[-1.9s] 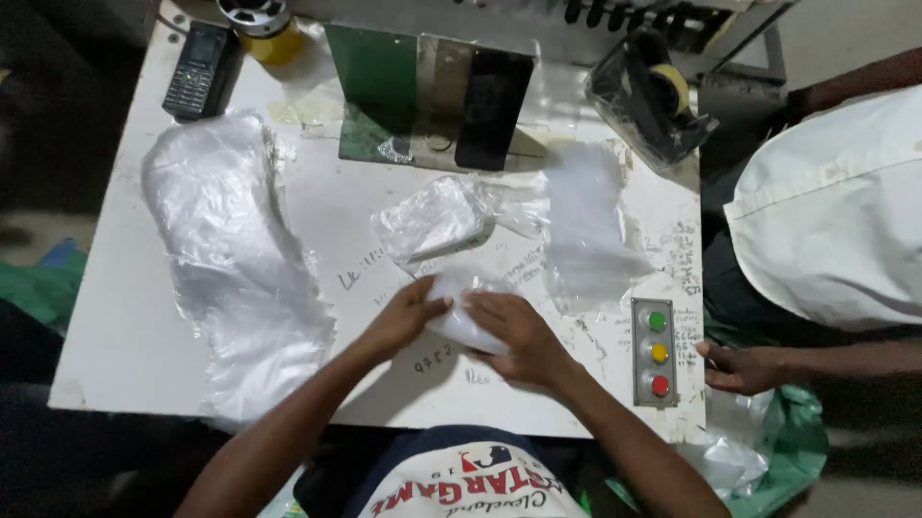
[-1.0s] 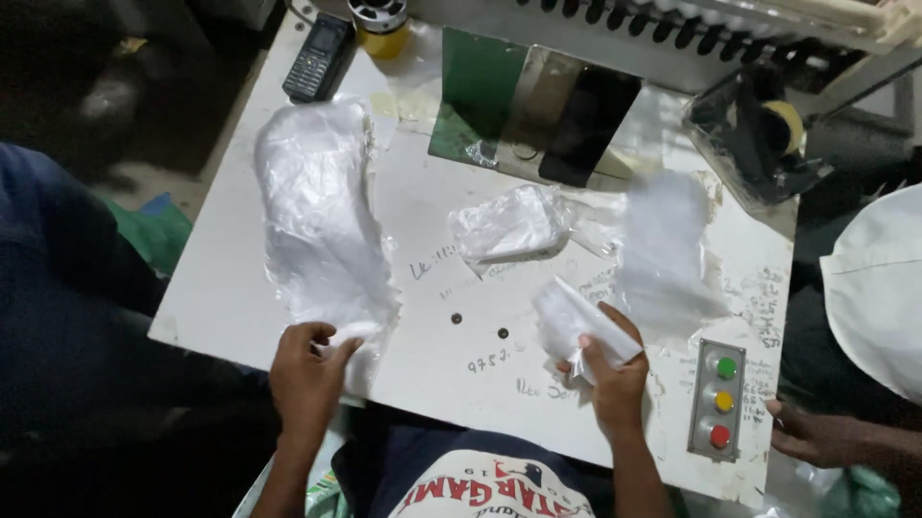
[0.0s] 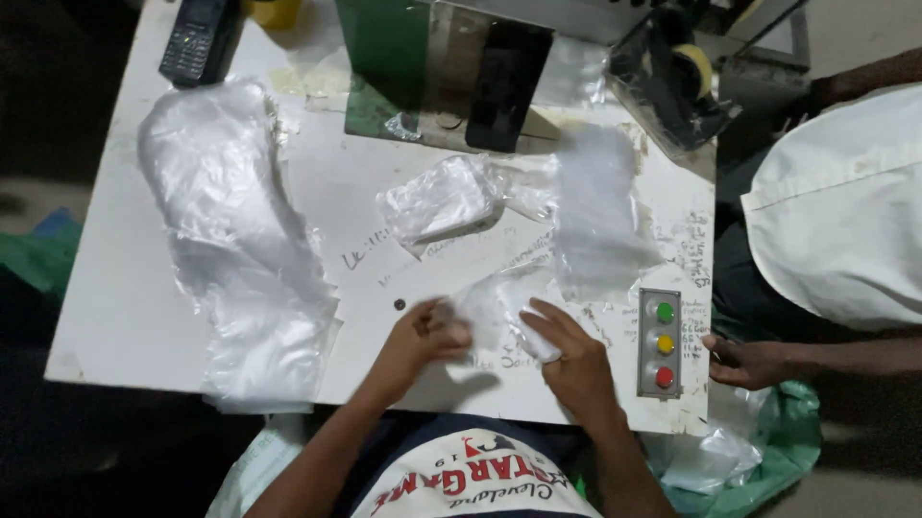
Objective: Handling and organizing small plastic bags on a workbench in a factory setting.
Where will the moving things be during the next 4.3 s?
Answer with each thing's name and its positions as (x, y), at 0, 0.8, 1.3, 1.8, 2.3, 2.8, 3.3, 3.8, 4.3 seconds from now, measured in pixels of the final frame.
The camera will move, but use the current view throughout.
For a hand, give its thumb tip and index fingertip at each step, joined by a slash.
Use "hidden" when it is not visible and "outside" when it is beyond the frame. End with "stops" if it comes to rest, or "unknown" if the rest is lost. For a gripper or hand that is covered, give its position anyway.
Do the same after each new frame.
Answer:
small stack of translucent plastic bags: (530, 324) (517, 325) (515, 327) (532, 287) (459, 286) (467, 293) (475, 341) (490, 366) (433, 275)
single clear plastic bag: (487, 314) (481, 311) (498, 323) (520, 279) (456, 286) hidden hidden hidden hidden
left hand: (465, 338)/(448, 296) (450, 288)/(438, 285) (474, 324)/(460, 317) (491, 286)/(493, 287) (510, 329)/(513, 308) (495, 322)/(496, 320) (463, 314)/(458, 293) (472, 340)/(461, 339) (429, 304)/(427, 305)
right hand: (561, 361)/(524, 312) (534, 352)/(513, 327) (520, 341)/(524, 314) (530, 299)/(540, 277) (505, 299)/(494, 300) (581, 296)/(557, 264) (503, 318)/(502, 295) (494, 337)/(504, 339) (763, 97)/(742, 106)

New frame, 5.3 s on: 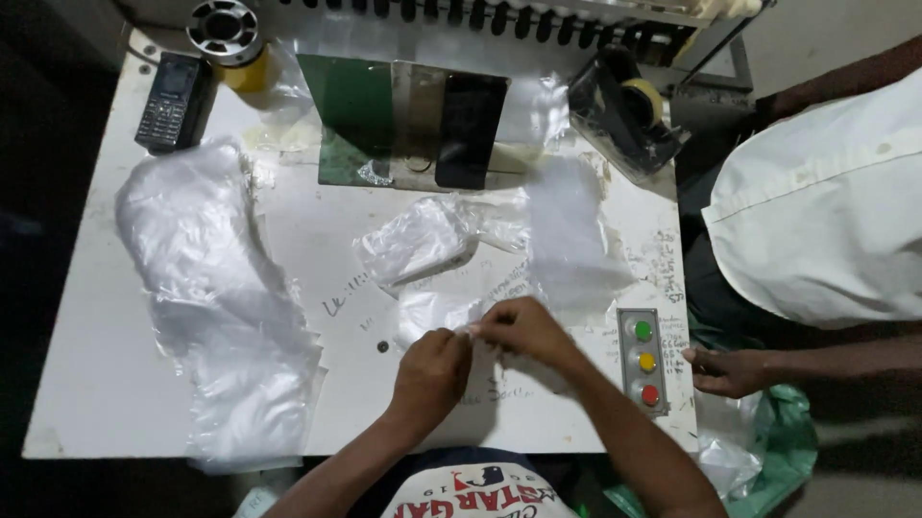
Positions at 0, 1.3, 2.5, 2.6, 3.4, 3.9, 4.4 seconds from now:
small stack of translucent plastic bags: (439, 312) (348, 281) stops
small stack of translucent plastic bags: (569, 237) (562, 307) (470, 315) (472, 311) (506, 340) (578, 333) (543, 350)
single clear plastic bag: hidden hidden hidden hidden (244, 364) (461, 363) (511, 327)
left hand: (459, 347)/(462, 348) (513, 324)/(479, 287) (437, 308)/(427, 288) (430, 311)/(403, 293) (270, 397)/(252, 401) (426, 336)/(430, 337) (437, 326)/(485, 353)
right hand: (475, 324)/(482, 333) (546, 304)/(562, 295) (463, 358)/(455, 324) (469, 337)/(463, 312) (503, 343)/(519, 311) (570, 344)/(584, 322) (557, 382)/(525, 357)

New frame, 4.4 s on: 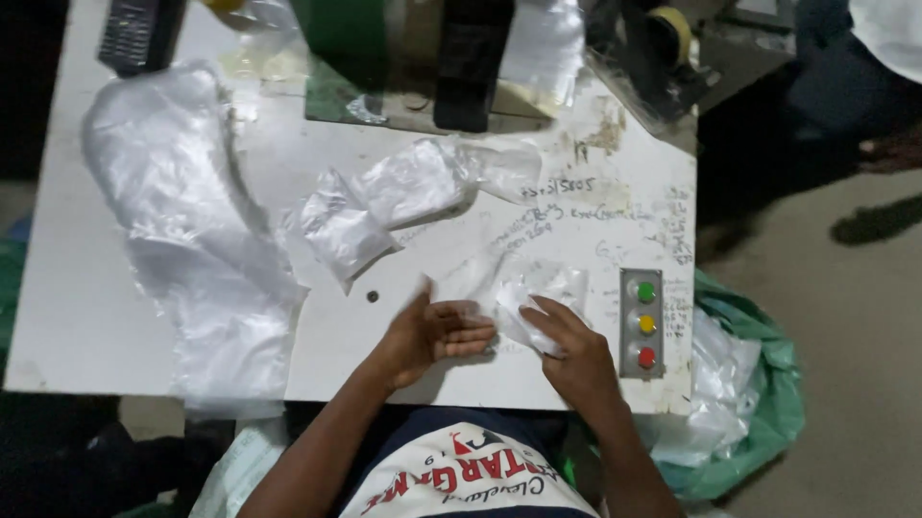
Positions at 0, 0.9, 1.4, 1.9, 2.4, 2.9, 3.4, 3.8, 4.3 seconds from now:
small stack of translucent plastic bags: (539, 305) (514, 299) (525, 263) (499, 251) (481, 315) (485, 327) (483, 316) (469, 313) (460, 347)
single clear plastic bag: (507, 281) (505, 278) (510, 244) (499, 251) hidden hidden hidden hidden hidden
left hand: (429, 277)/(479, 307) (458, 300)/(458, 307) (491, 275)/(492, 273) (518, 330)/(522, 321) (485, 318)/(476, 270) (454, 334)/(454, 280) (498, 346)/(495, 346) (427, 297)/(431, 289) (449, 306)/(447, 293)
right hand: (552, 339)/(520, 312) (528, 304)/(523, 284) (528, 276)/(535, 260) (535, 280)/(520, 272) (532, 280)/(517, 274) (418, 302)/(432, 248) (557, 252)/(557, 225) (504, 333)/(498, 300) (469, 299)/(459, 288)

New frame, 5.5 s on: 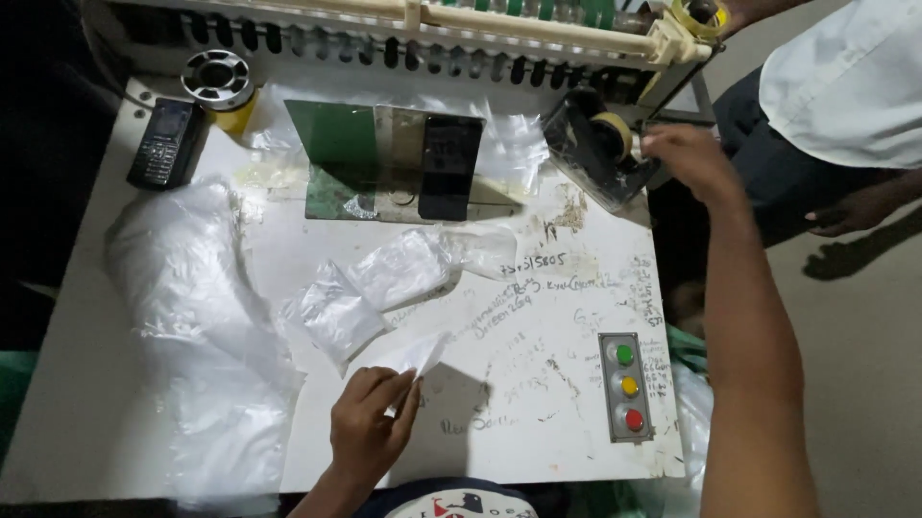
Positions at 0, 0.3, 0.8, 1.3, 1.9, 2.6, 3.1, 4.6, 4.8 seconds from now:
small stack of translucent plastic bags: (336, 312) (336, 312) (336, 312) (342, 318) (647, 396) hidden hidden hidden hidden
small stack of translucent plastic bags: (408, 360) (424, 350) (440, 354) (335, 314) (647, 398) hidden hidden hidden hidden
crinkled clear plastic bag bundle: (405, 268) (405, 268) (405, 268) (405, 268) (405, 268) (482, 384) (441, 310) (367, 198) (367, 198)
small stack of translucent plastic bags: hidden hidden hidden hidden hidden hidden hidden (548, 240) (563, 261)
small stack of translucent plastic bags: hidden hidden hidden hidden hidden hidden hidden (202, 121) (257, 270)
left hand: (417, 382)/(412, 373) (436, 375)/(429, 367) (420, 365)/(424, 367) (341, 311)/(312, 291) (415, 316)/(406, 298) (442, 398)/(443, 389) (379, 302)/(361, 277) (211, 146)/(184, 147) (252, 290)/(231, 272)
right hand: (647, 142)/(647, 141) (649, 224)/(653, 234) (435, 366)/(444, 349) (340, 331)/(354, 303) (678, 425)/(668, 412) (477, 406)/(486, 381) (427, 323)/(433, 323) (572, 292)/(553, 245) (521, 360)/(524, 308)

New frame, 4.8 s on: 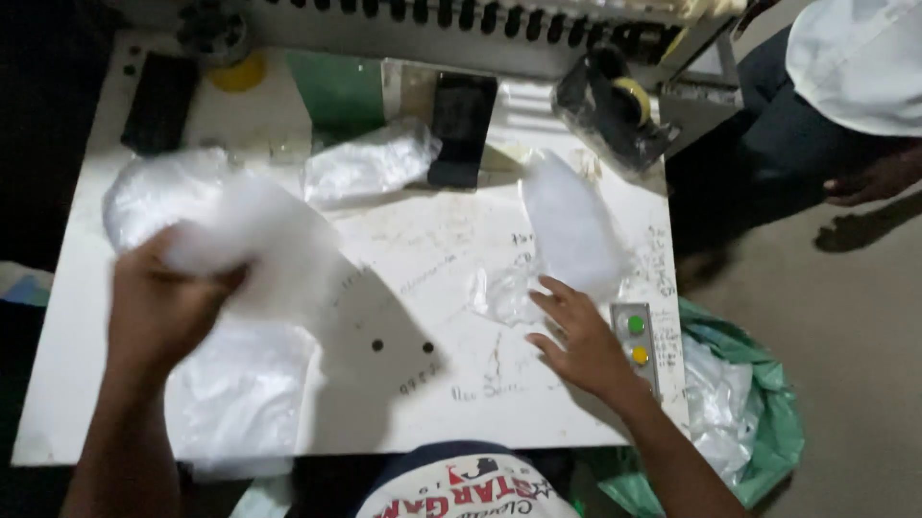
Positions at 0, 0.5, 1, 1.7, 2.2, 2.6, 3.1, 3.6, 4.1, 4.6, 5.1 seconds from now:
small stack of translucent plastic bags: (259, 245) (432, 364) (472, 272) (442, 297) (450, 322) (482, 330) (512, 338) (512, 354) (556, 351) (507, 341) (504, 293)
single clear plastic bag: hidden hidden hidden hidden hidden hidden (339, 345) (476, 307) (492, 306) (506, 316) (498, 290)
left hand: (254, 265)/(232, 246) (423, 343)/(426, 320) (459, 308)/(450, 302) (450, 301)/(433, 296) (443, 314)/(438, 304) (325, 374)/(306, 357) (332, 373)/(334, 361) (410, 306)/(458, 331) (458, 311)/(458, 312) (466, 324)/(484, 306) (504, 323)/(504, 320)
right hand: (529, 336)/(533, 285) (454, 328)/(473, 347) (475, 306)/(480, 286) (450, 359)/(448, 301) (442, 351)/(451, 317) (480, 343)/(491, 316) (515, 351)/(523, 320) (517, 384)/(516, 349) (549, 359)/(558, 334) (494, 352)/(493, 331) (513, 305)/(517, 298)

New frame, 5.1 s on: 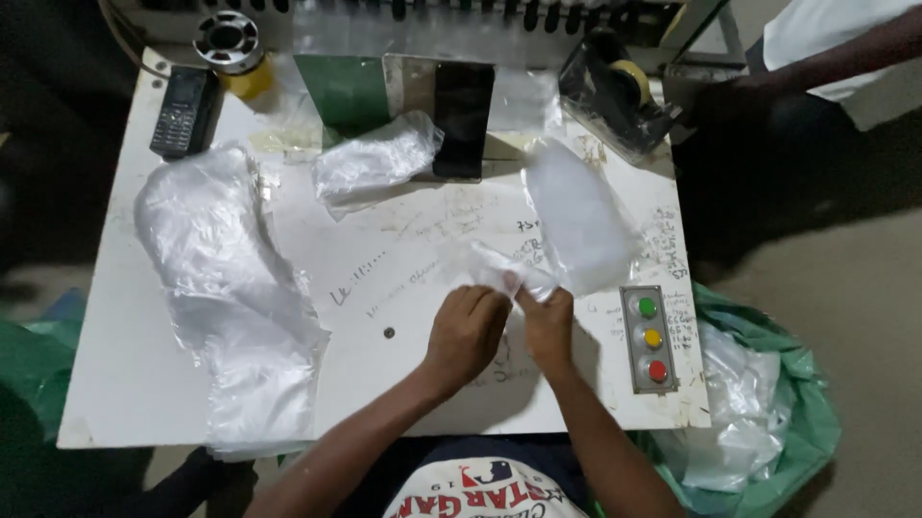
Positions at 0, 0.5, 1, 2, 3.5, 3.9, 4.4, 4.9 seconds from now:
small stack of translucent plastic bags: (507, 273) (505, 278) (477, 271) (435, 280) (476, 387) (467, 397) (429, 312) (413, 275)
single clear plastic bag: (501, 270) (498, 268) (477, 271) hidden hidden hidden hidden hidden
left hand: (507, 301)/(507, 298) (506, 300)/(506, 300) (508, 320)/(509, 325) (419, 291)/(416, 257) (459, 364)/(456, 369) (468, 363)/(464, 349) (421, 309)/(418, 311) (426, 303)/(427, 293)
right hand: (518, 286)/(521, 279) (510, 302)/(523, 290) (521, 301)/(514, 312) (386, 289)/(377, 240) (479, 360)/(486, 359) (475, 364)/(491, 377) (625, 176)/(608, 167) (683, 112)/(688, 124)

